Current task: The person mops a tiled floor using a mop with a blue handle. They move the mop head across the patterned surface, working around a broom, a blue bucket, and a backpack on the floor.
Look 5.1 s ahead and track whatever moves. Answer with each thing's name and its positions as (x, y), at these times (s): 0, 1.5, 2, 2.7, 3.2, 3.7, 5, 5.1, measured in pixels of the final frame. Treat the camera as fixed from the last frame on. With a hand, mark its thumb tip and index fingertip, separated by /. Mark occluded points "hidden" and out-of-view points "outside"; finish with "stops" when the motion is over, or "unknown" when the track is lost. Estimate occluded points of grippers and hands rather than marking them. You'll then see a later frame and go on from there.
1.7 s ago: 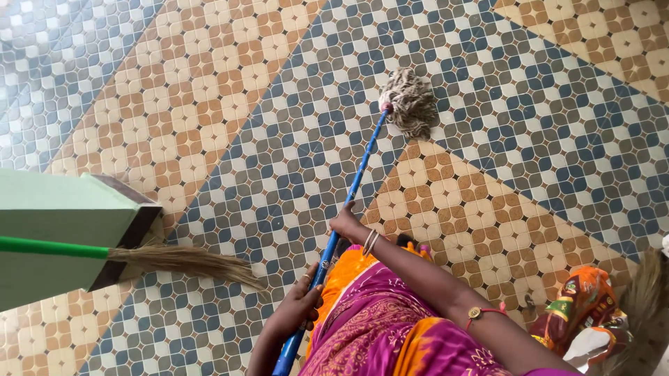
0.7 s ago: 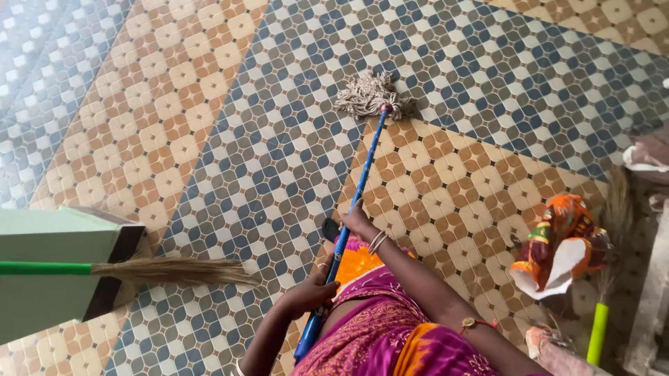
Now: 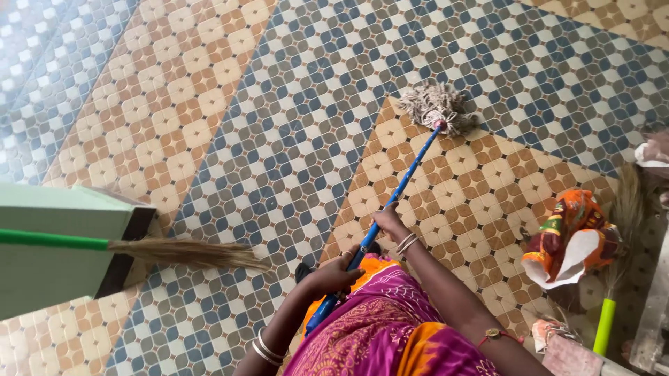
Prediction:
string mop with blue handle: (403, 183) (232, 225) (272, 246) (328, 267) (305, 300) (241, 336) outside outside
left hand: (362, 273)/(355, 244) (234, 346)/(219, 319) outside/(250, 343) outside/(284, 357) outside outside outside outside
right hand: (374, 214)/(400, 202) (243, 264)/(260, 234) (273, 282)/(292, 252) (311, 293)/(336, 270) (286, 320)/(318, 300) (230, 359)/(261, 334) outside outside

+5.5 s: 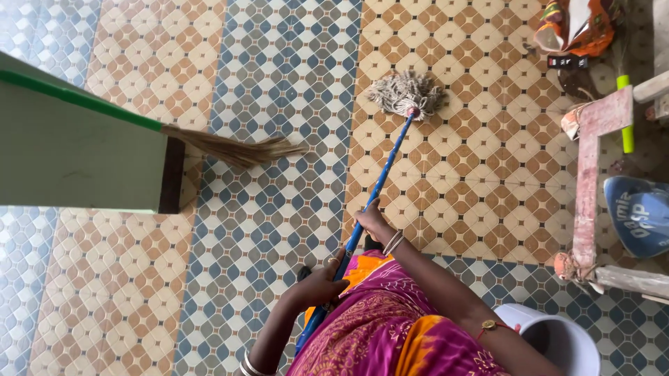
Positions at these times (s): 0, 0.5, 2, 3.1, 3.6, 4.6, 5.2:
string mop with blue handle: (383, 178) (312, 224) (324, 293) (192, 339) (127, 365) outside outside
left hand: (347, 284)/(340, 249) (249, 356)/(252, 318) outside outside outside outside outside
right hand: (356, 213)/(382, 198) (291, 264)/(320, 244) (300, 314)/(331, 295) (194, 369)/(225, 338) outside/(173, 362) outside outside

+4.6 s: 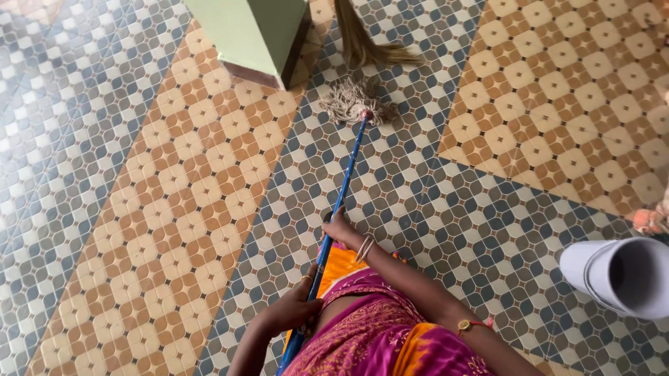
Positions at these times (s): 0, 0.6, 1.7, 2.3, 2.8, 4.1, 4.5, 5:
string mop with blue handle: (346, 182) (370, 202) (264, 220) (278, 252) (297, 286) (166, 269) (159, 314) (135, 366)
left hand: (320, 303)/(310, 264) (303, 305)/(309, 264) (157, 335)/(175, 292) (188, 366)/(207, 316) outside/(210, 338) outside/(39, 311) outside/(32, 341) outside/(18, 369)
right hand: (322, 225)/(347, 205) (335, 232)/(365, 224) (232, 251)/(266, 240) (257, 268)/(287, 255) (274, 293)/(296, 286) (141, 272)/(179, 273) (143, 299)/(179, 303) (131, 334)/(166, 341)

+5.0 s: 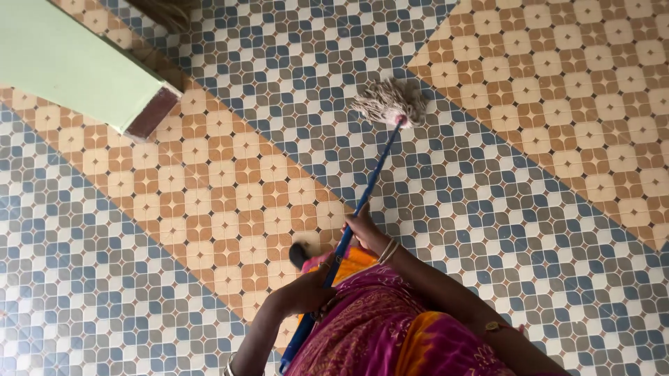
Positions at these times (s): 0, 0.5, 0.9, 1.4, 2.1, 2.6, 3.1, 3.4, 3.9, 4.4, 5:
string mop with blue handle: (371, 185) (343, 178) (348, 167) (329, 139) (233, 164) (152, 222) (133, 282) (158, 278) (221, 244) (255, 244) (275, 347)
left hand: (335, 291)/(331, 251) (290, 242)/(302, 228) (309, 222)/(314, 221) (256, 186)/(266, 184) (203, 259)/(212, 235) (168, 322)/(168, 299) (171, 359)/(165, 340) (210, 337)/(200, 329) (291, 298)/(293, 293) (310, 325)/(298, 303) outside
right hand: (346, 218)/(364, 199) (330, 189)/(343, 181) (342, 175)/(343, 177) (321, 162)/(324, 161) (256, 193)/(262, 177) (201, 238)/(203, 214) (192, 281)/(188, 255) (216, 270)/(210, 260) (256, 244)/(254, 237) (281, 241)/(282, 241) (297, 339)/(295, 325)

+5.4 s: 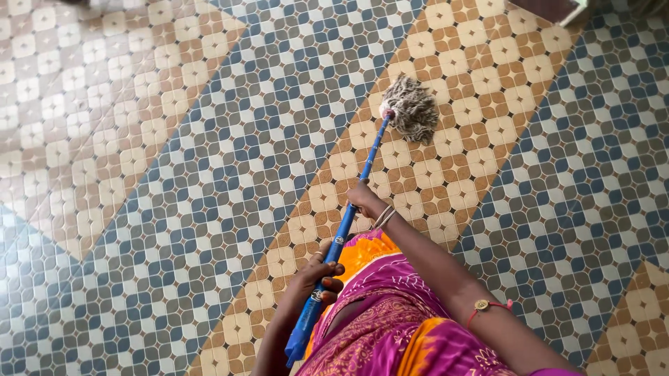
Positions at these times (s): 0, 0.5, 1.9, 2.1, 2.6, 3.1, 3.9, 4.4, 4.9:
string mop with blue handle: (369, 163) (382, 193) (374, 317) (330, 320) (256, 316) (267, 336) outside outside (224, 353)
left hand: (332, 265)/(332, 240) (357, 318)/(349, 280) outside outside outside outside outside outside outside
right hand: (350, 193)/(362, 184) (361, 214)/(370, 205) (349, 309)/(370, 302) (309, 313)/(319, 305) (248, 324)/(279, 303) (258, 334)/(282, 312) (346, 361)/(366, 353) (304, 366)/(335, 365) (196, 344)/(234, 337)

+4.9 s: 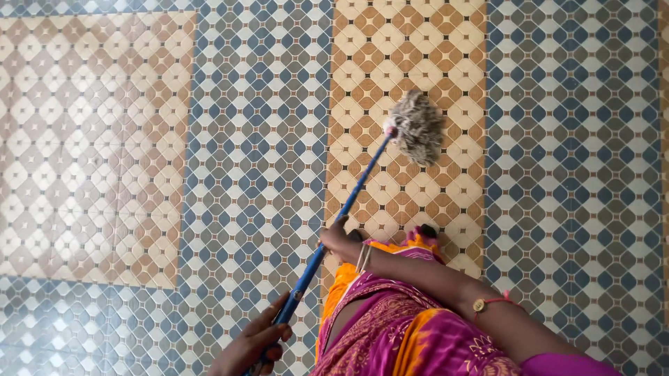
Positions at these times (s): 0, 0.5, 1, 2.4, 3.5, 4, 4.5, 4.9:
string mop with blue handle: (353, 195) (345, 196) (397, 195) (591, 307) (503, 328) (488, 260) (472, 226) (460, 262)
left hand: (285, 329)/(283, 299) (300, 336)/(293, 301) (334, 309)/(333, 272) (495, 303)/(514, 288) (429, 280)/(442, 272) (399, 235)/(411, 224) (367, 234)/(381, 215) (351, 276)/(376, 254)
right hand: (321, 233)/(348, 217) (320, 232)/(344, 215) (361, 214)/(387, 204) (537, 285)/(546, 292) (457, 288)/(464, 312) (434, 232)/(451, 253) (417, 208)/(438, 225) (416, 239)/(434, 253)

